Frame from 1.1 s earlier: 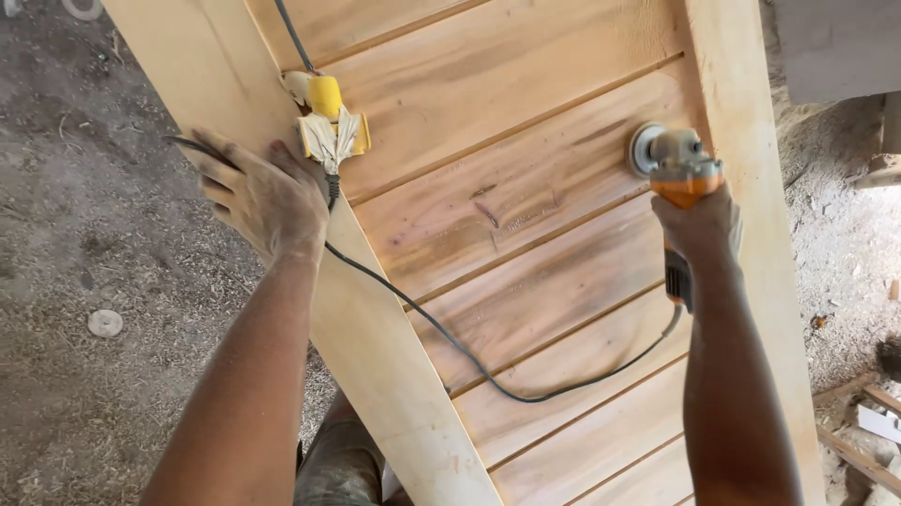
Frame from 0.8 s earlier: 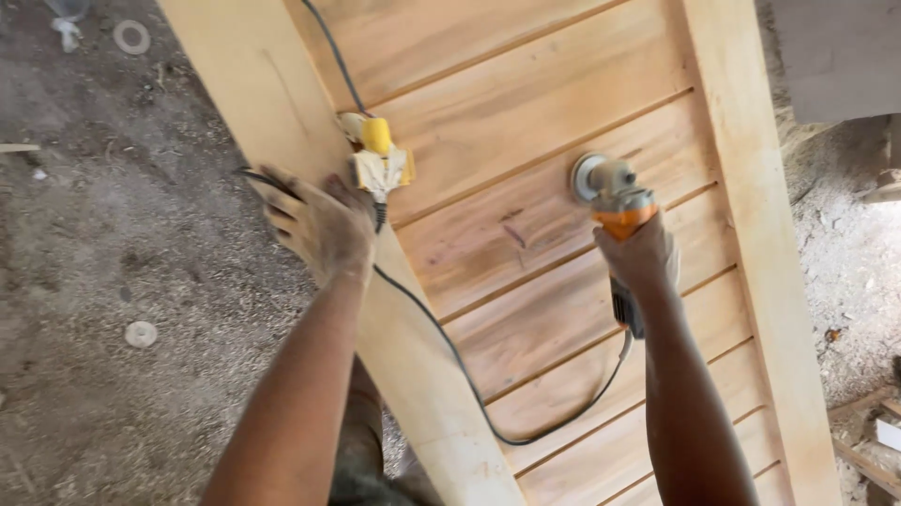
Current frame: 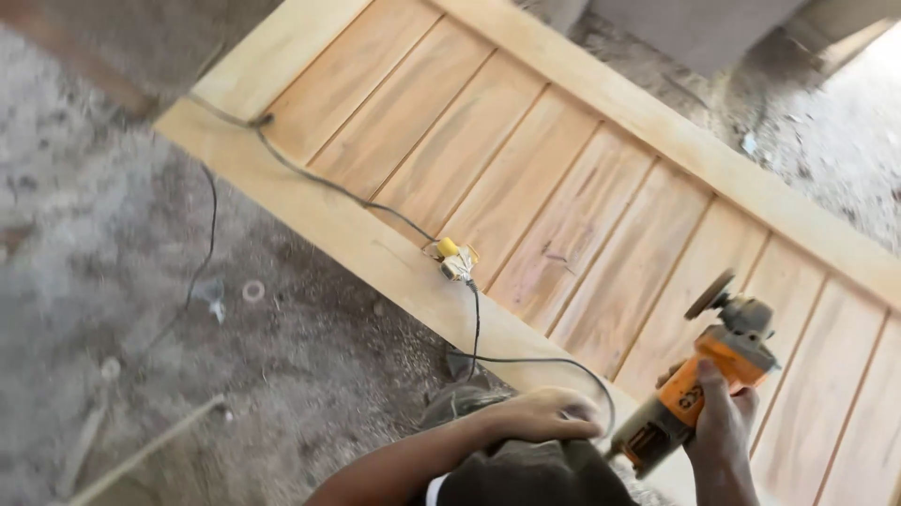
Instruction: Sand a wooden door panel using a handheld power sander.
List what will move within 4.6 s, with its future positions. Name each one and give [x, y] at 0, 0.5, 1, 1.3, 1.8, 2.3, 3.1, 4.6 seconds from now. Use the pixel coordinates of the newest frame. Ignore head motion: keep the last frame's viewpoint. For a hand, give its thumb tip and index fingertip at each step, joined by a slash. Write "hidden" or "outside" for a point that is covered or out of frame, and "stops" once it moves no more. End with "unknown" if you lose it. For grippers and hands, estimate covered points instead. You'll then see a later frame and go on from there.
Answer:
orange handheld power sander: [708, 372] [670, 367] [388, 283] [199, 324] [54, 420] [136, 235] [313, 184] hidden
yellow extension socket with black cord: [453, 260] [453, 260] [453, 260] [467, 198] [451, 154] hidden hidden hidden
left hand: [597, 433]/[588, 418] [577, 433]/[566, 416] [411, 352]/[410, 324] [248, 362]/[244, 347] [120, 426]/[123, 418] [174, 277]/[159, 281] [259, 395]/[252, 388] [435, 502]/[440, 499]
right hand: [705, 362]/[697, 353] [670, 362]/[675, 338] [370, 305]/[368, 276] [442, 220]/[469, 199] [415, 169]/[428, 139] [148, 287]/[133, 257] [304, 194]/[309, 189] [399, 296]/[393, 281]

